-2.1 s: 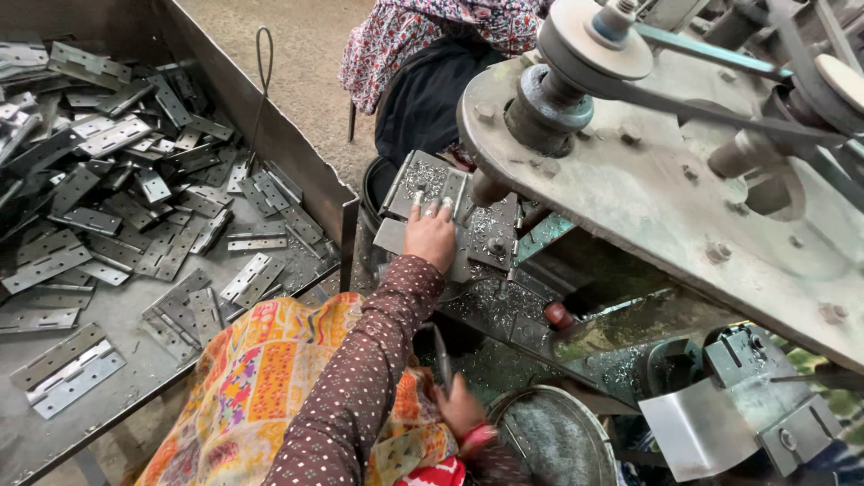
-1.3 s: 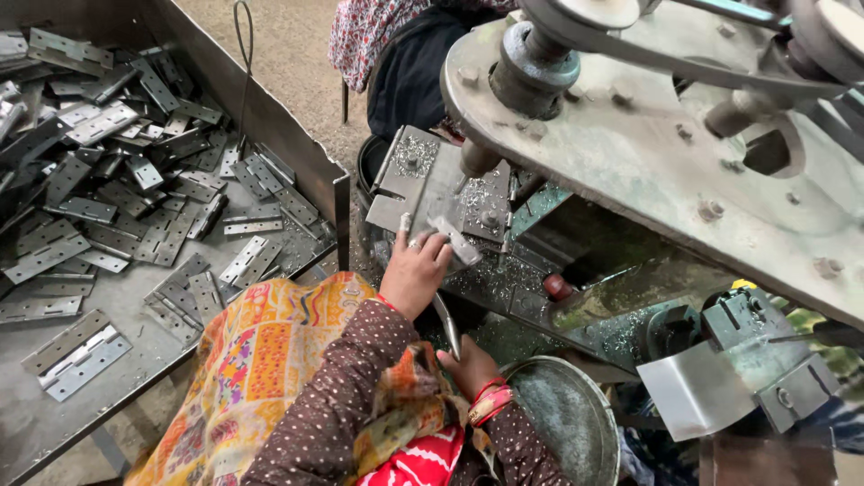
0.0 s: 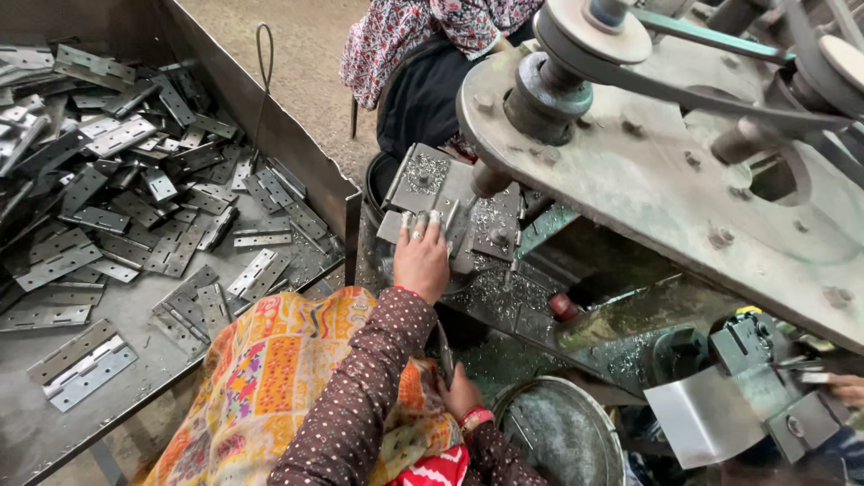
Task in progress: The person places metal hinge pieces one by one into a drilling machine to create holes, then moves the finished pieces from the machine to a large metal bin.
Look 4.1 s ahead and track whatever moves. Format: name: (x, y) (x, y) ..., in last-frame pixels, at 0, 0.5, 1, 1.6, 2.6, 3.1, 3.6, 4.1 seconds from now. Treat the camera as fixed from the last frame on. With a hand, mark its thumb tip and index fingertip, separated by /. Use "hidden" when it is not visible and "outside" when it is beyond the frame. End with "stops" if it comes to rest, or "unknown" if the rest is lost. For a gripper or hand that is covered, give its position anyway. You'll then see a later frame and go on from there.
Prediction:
bent metal drill feed lever: (444, 351) (441, 353) (440, 356) (446, 344) (455, 327) (449, 337) (452, 334) (449, 345)
steel hinge: (445, 223) (444, 212) (447, 199) (448, 191) (453, 180) stops
steel hinge: (182, 311) (182, 311) (182, 311) (182, 311) (181, 299) (406, 224) (440, 254) (448, 223)
left hand: (439, 249)/(436, 227) (441, 241)/(438, 226) (441, 231)/(440, 216) (451, 231)/(449, 230) (178, 291)/(176, 291) (392, 227)/(379, 192) (442, 288)/(432, 259) (445, 246)/(441, 234)
right hand: (435, 375)/(452, 364) (433, 379)/(450, 366) (431, 379)/(447, 372) (440, 375)/(450, 367) (452, 364)/(467, 365) (444, 372)/(463, 371) (445, 364)/(470, 363) (441, 373)/(458, 368)

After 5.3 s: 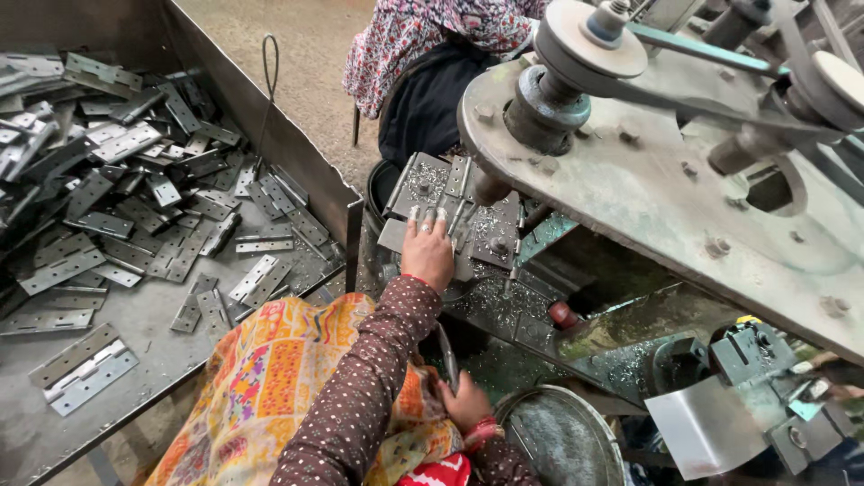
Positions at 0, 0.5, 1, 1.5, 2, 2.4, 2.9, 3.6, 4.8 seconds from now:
bent metal drill feed lever: (448, 356) (443, 355) (453, 348) (453, 348) (454, 348) (459, 340) (458, 341) (451, 349) (447, 353)
steel hinge: (451, 220) (451, 213) (454, 205) (455, 201) (456, 210) (476, 269) (443, 236) (447, 224) (450, 225)
left hand: (448, 242)/(443, 232) (446, 242)/(442, 233) (451, 234)/(447, 231) (448, 235)/(449, 233) (453, 245)/(453, 239) (468, 282)/(469, 273) (434, 260)/(429, 232) (446, 246)/(443, 230) (449, 253)/(443, 235)

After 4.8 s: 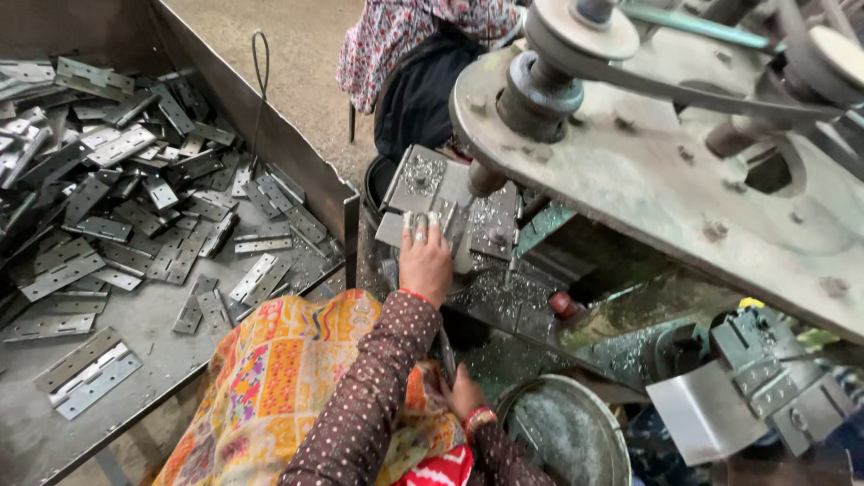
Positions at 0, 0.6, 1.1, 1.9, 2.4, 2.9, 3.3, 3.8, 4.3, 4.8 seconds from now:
bent metal drill feed lever: (445, 351) (445, 356) (444, 354) (457, 335) (461, 331) (463, 332) (453, 338) stops
steel hinge: (444, 223) (448, 216) (444, 200) (457, 183) stops
steel hinge: (257, 279) (257, 279) (257, 279) (257, 279) (257, 266) (272, 257) (284, 227) (431, 237) (446, 220) (452, 217)
left hand: (444, 250)/(437, 232) (444, 242)/(440, 235) (440, 233)/(437, 222) (377, 233)/(378, 228) (264, 277)/(261, 272) (275, 273)/(274, 274) (276, 234)/(270, 210) (442, 267)/(435, 239) (445, 241)/(444, 227) (448, 245)/(446, 237)
right hand: (440, 377)/(461, 361) (437, 380)/(456, 369) (436, 379)/(453, 373) (449, 369)/(461, 367) (459, 368)/(472, 369) (457, 368)/(471, 369) stops

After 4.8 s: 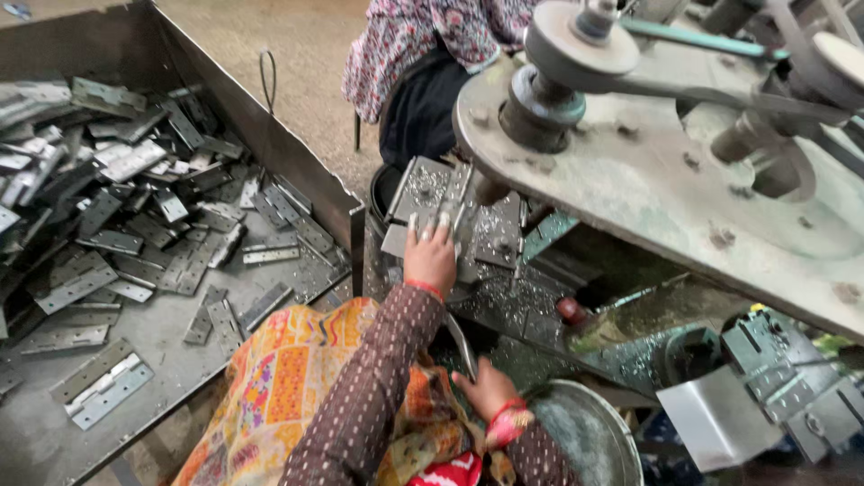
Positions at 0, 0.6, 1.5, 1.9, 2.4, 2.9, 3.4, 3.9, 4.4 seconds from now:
steel hinge: (452, 223) (451, 206) (456, 188) (447, 257) (432, 231) (456, 245) (450, 228) (451, 229) (447, 220)
left hand: (449, 251)/(447, 242) (446, 240)/(446, 233) (452, 225)/(453, 219) (452, 290)/(451, 267) (472, 255)/(471, 238) (447, 267)/(445, 250) (447, 245)/(444, 236) stops

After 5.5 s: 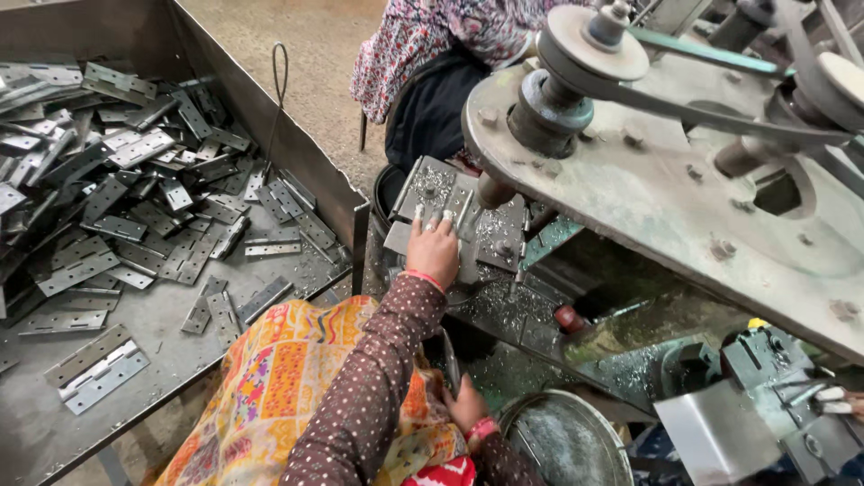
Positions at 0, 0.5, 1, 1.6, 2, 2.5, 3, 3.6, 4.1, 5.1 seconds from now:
bent metal drill feed lever: (451, 362) (455, 361) (468, 339) (473, 342) (464, 348) (463, 350) (462, 347) (465, 347) (469, 349) (456, 366)
steel hinge: (458, 208) (457, 203) (472, 198) stops
steel hinge: (224, 315) (223, 321) (222, 328) (240, 309) (369, 215) (424, 238) (436, 240) (425, 242) (467, 245) (468, 223)
left hand: (450, 246)/(450, 237) (460, 245)/(457, 245) (222, 298)/(221, 297) (233, 313)/(234, 308) (342, 249)/(357, 223) (436, 269)/(414, 224) (422, 275)/(429, 247) (438, 269)/(415, 236) (456, 272)/(454, 245) (461, 251)/(459, 236)
right hand: (441, 389)/(458, 379) (439, 396)/(459, 384) (465, 379)/(480, 381) (467, 377)/(482, 379) (459, 383)/(476, 384) (457, 383)/(478, 385) (455, 383)/(480, 384) (457, 379)/(480, 381) (460, 376)/(485, 377) (447, 389)/(466, 382)

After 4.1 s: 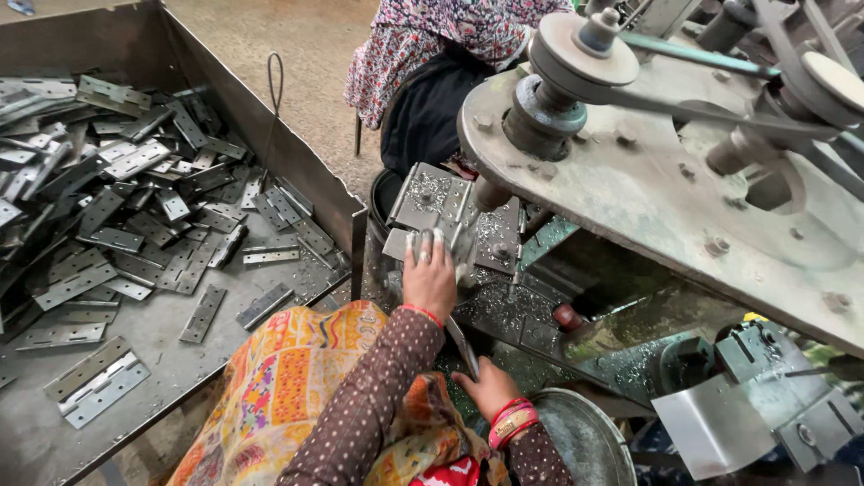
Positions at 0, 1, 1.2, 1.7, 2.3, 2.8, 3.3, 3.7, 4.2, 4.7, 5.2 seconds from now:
bent metal drill feed lever: (463, 347) (451, 364) (456, 356) (454, 356) (455, 353) (453, 363) (444, 370) (459, 355) stops
steel hinge: (454, 243) (454, 221) (453, 217) (452, 211) (453, 210) (458, 208) (455, 202) (451, 237) (458, 235) (428, 241) (447, 233)
left hand: (446, 270)/(443, 244) (450, 250)/(447, 235) (449, 249)/(447, 241) (452, 243)/(450, 234) (454, 241)/(447, 234) (450, 250)/(447, 244) (451, 239)/(450, 233) (451, 275)/(448, 261) (470, 252)/(470, 248) (445, 260)/(432, 232) (448, 260)/(443, 242)
right hand: (455, 374)/(479, 374) (443, 388)/(462, 379) (450, 387)/(474, 373) (448, 385)/(467, 379) (448, 383)/(465, 380) (446, 386)/(460, 379) (438, 397)/(456, 385) (452, 385)/(471, 386) (452, 378)/(470, 380) (451, 379)/(476, 379) (451, 379)/(467, 378)

